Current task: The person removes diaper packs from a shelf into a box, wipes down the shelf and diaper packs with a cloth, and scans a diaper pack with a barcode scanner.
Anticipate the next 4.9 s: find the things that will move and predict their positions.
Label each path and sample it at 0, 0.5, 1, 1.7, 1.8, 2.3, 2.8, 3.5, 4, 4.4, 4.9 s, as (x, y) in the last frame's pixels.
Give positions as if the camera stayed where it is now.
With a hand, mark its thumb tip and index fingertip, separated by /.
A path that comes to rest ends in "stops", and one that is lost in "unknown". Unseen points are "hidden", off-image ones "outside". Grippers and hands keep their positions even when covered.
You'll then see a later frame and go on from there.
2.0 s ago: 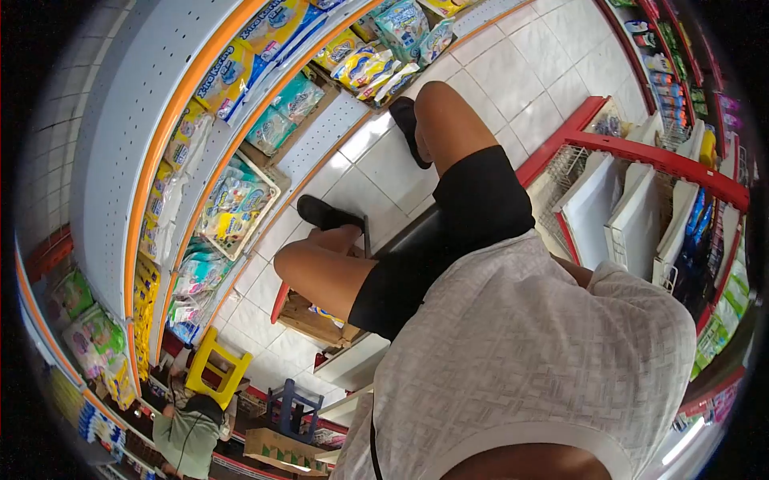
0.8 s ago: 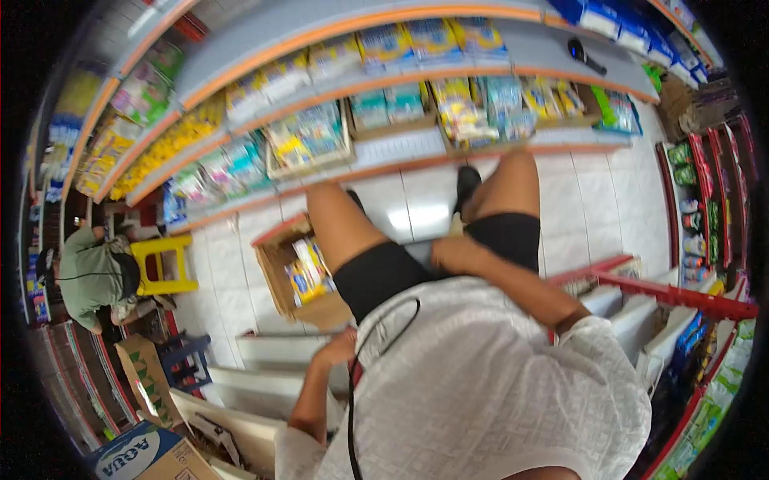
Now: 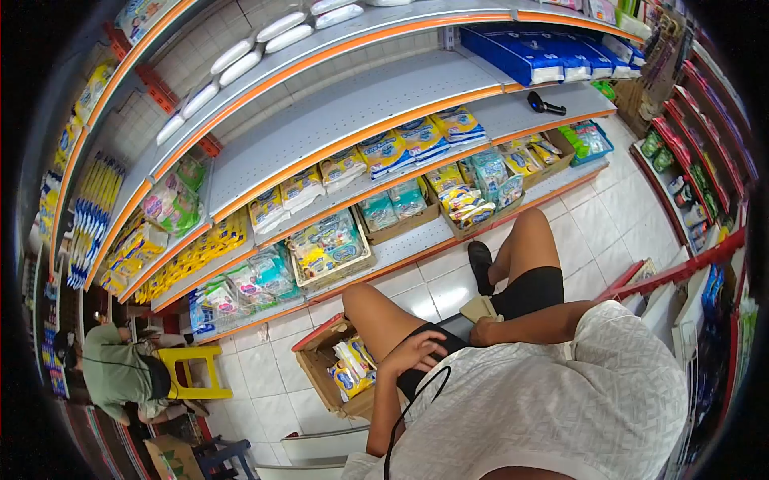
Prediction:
beige cleaning cloth: (478, 310) (488, 304) (433, 238) (413, 225) (417, 244) (397, 130) (281, 146) (238, 176) (270, 133) (266, 144) (286, 153)
left hand: (438, 346)/(445, 342) (432, 333)/(442, 330) (426, 229)/(425, 217) (413, 222)/(412, 220) (407, 224)/(404, 225) (376, 224)/(377, 225) (373, 233)/(375, 230) (389, 219)/(390, 223) (377, 228)/(378, 225) (376, 228)/(376, 225) (395, 226)/(401, 225)
right hand: (479, 343)/(479, 342) (485, 340)/(485, 339) (453, 233)/(433, 208) (426, 238)/(419, 225) (430, 246)/(421, 239) (364, 144)/(370, 139) (258, 155)/(268, 142) (208, 192)/(216, 183) (243, 126)/(251, 127) (221, 163)/(228, 155) (307, 149)/(286, 160)

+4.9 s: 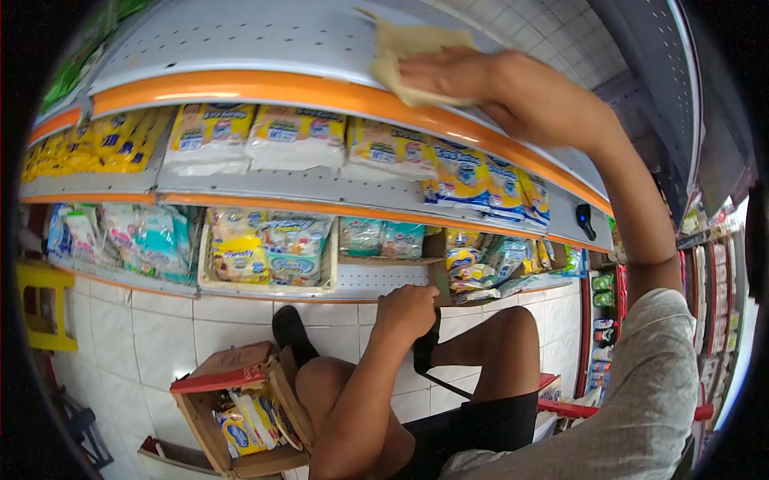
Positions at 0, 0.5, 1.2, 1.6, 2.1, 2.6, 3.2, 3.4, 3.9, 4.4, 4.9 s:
beige cleaning cloth: (415, 58) (550, 93) (553, 131) (619, 181) (604, 164) (638, 166) (552, 89) (592, 135) (573, 132) (585, 219) (508, 275)
left hand: (429, 300)/(432, 298) (455, 299)/(458, 289) (458, 298)/(473, 298) (468, 300)/(482, 298) (463, 291)/(475, 282) (463, 298)/(476, 288) (453, 292)/(466, 282) (451, 292)/(463, 282) (455, 293)/(466, 282) (460, 286)/(465, 273) (501, 265)/(499, 265)
right hand: (467, 99)/(404, 72) (535, 42)/(525, 27) (580, 158)/(560, 155) (627, 179)/(623, 164) (586, 131)/(586, 106) (653, 158)/(653, 144) (563, 103)/(553, 86) (598, 150)/(594, 141) (575, 170)/(569, 154) (606, 224)/(594, 196) (532, 276)/(514, 260)

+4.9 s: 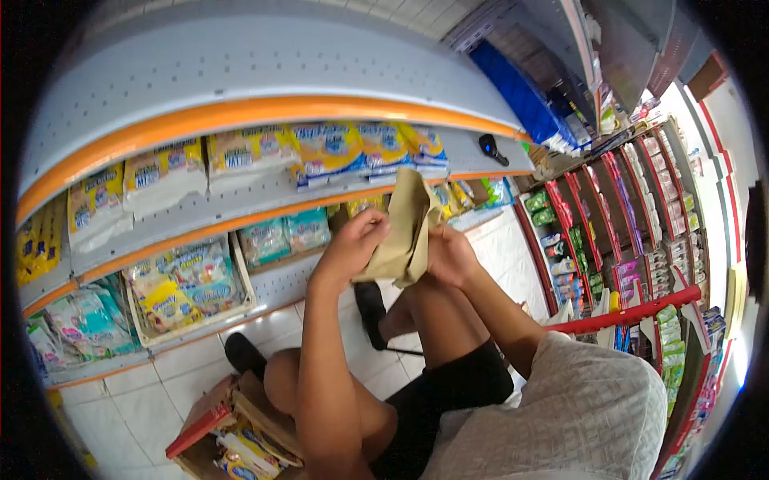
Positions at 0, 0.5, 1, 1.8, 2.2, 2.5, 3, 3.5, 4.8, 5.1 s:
beige cleaning cloth: (404, 230) (372, 244) (382, 220) (376, 239) (371, 262) (375, 271) (354, 299) (511, 112) hidden hidden
left hand: (389, 224)/(389, 223) (333, 217)/(333, 199) (360, 218)/(332, 185) (360, 252)/(337, 183) (335, 278)/(331, 246) (334, 273)/(332, 256) (332, 234)/(338, 230) (296, 201)/(310, 203) (318, 187)/(322, 186) (291, 200)/(292, 199)
right hand: (432, 223)/(408, 213) (407, 247)/(401, 229) (434, 222)/(416, 209) (430, 239)/(423, 226) (417, 242)/(410, 234) (420, 280)/(418, 269) (367, 276)/(340, 263) (514, 130)/(501, 111) unknown

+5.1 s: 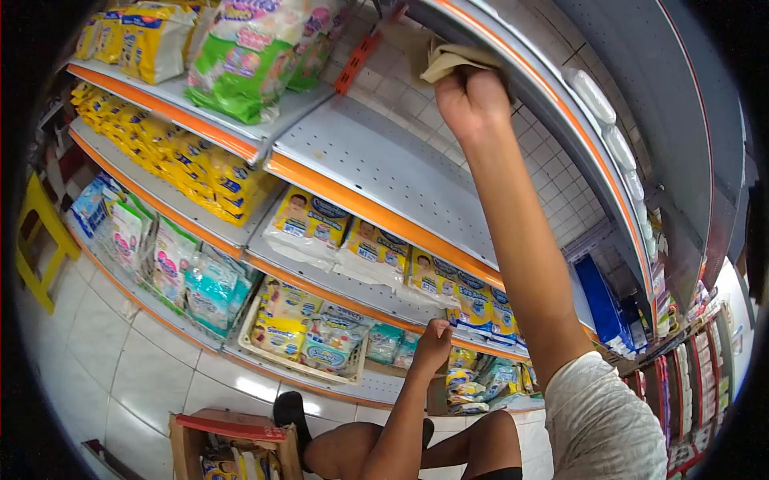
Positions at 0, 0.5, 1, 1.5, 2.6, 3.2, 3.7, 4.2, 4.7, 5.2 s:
beige cleaning cloth: (454, 59) (360, 27) (419, 37) hidden hidden (607, 281) (535, 425) outside (498, 477) (497, 464)
yellow and white MamyPoko diaper pack: (221, 470) (221, 470) (221, 470) (221, 470) (221, 470) (221, 470) (221, 470) (221, 470) (221, 470) outside
left hand: (450, 328)/(446, 328) (426, 335)/(418, 328) (420, 346)/(402, 325) (435, 360)/(427, 348) (418, 365)/(413, 357) (413, 369)/(405, 362) (550, 409)/(536, 400) (524, 468)/(525, 452) outside/(290, 473) outside
right hand: (469, 45)/(461, 31) (377, 16)/(390, 4) (452, 18)/(434, 15) (532, 112)/(522, 106) (578, 239)/(576, 234) (613, 277)/(613, 268) (545, 418)/(533, 409) (497, 464)/(475, 462) (520, 462)/(496, 460) (530, 449)/(507, 450)

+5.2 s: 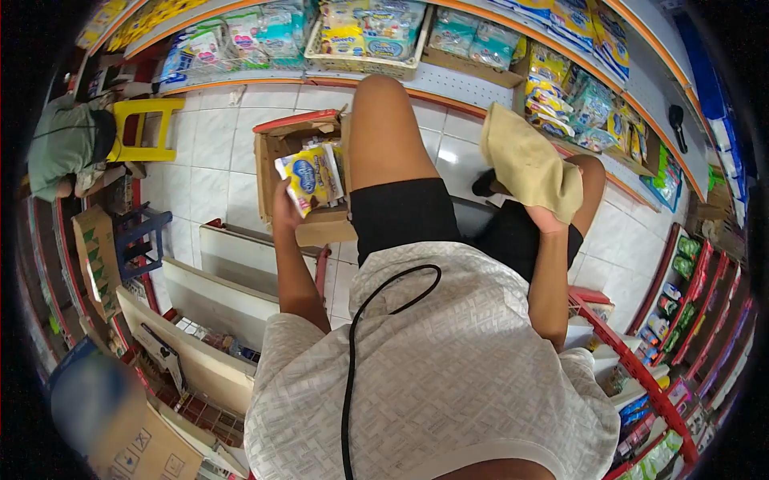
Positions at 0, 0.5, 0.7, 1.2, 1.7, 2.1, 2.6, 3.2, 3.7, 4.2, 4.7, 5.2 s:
beige cleaning cloth: (531, 166) (505, 148) (545, 152) (632, 169) (548, 149) (604, 138) (517, 116) (510, 74) (605, 80) (599, 105) (559, 99) (541, 111)
yellow and white MamyPoko diaper pack: (306, 179) (357, 138) (438, 104) (534, 88) (563, 98) (505, 86) (501, 62) (510, 89) (515, 99) (505, 88) (524, 74) (469, 48)
left hand: (291, 177)/(300, 171) (293, 96)/(322, 93) (371, 37)/(427, 48) (532, 117)/(528, 86) (533, 124)/(541, 110) (491, 78)/(498, 74) (480, 65)/(489, 66) (508, 101)/(505, 73) (514, 105)/(511, 79) (499, 91)/(497, 66) (506, 84)/(486, 55) (447, 40)/(471, 40)
right hand: (578, 169)/(544, 148) (538, 154)/(501, 131) (522, 143)/(516, 117) (620, 175)/(618, 158) (571, 200)/(570, 170) (589, 145)/(597, 126) (531, 169)/(514, 131) (536, 113)/(515, 89) (591, 98)/(596, 69) (591, 116)/(590, 90) (530, 113)/(550, 83) (555, 155)/(545, 119)

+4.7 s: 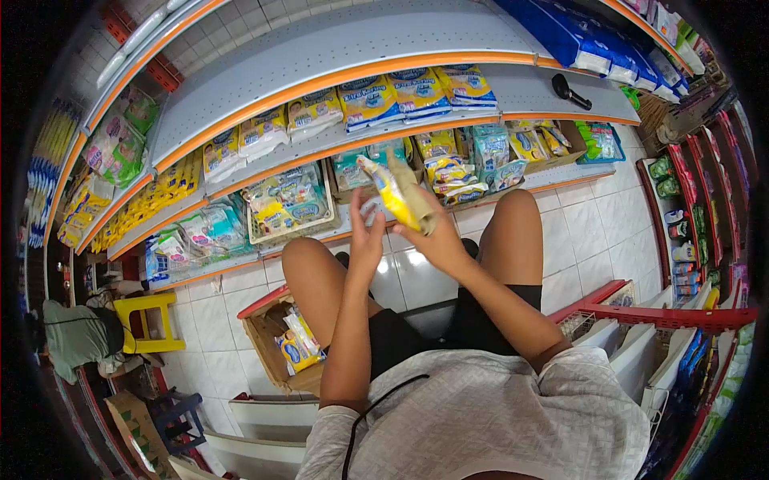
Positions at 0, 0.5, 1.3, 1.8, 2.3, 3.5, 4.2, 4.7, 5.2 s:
beige cleaning cloth: (416, 199) (416, 213) (440, 163) (387, 162) (325, 212) (324, 317) (307, 313) stops
yellow and white MamyPoko diaper pack: (389, 192) (339, 200) (363, 209) (370, 224) (365, 238) (249, 298) (326, 207) (406, 188) (434, 175)
left hand: (379, 212)/(357, 194) (317, 210)/(337, 194) (364, 224)/(363, 205) (364, 231)/(366, 211) (362, 230)/(362, 210) (240, 317)/(241, 305) (310, 235)/(290, 225) (375, 186)/(375, 175) (386, 169)/(400, 155)
right hand: (399, 230)/(403, 191) (449, 239)/(420, 220) (441, 177)/(413, 147) (417, 185)/(389, 175) (379, 220)/(347, 219) (328, 304)/(335, 295) (362, 236)/(352, 188) (462, 209)/(453, 179) (462, 207)/(464, 189)

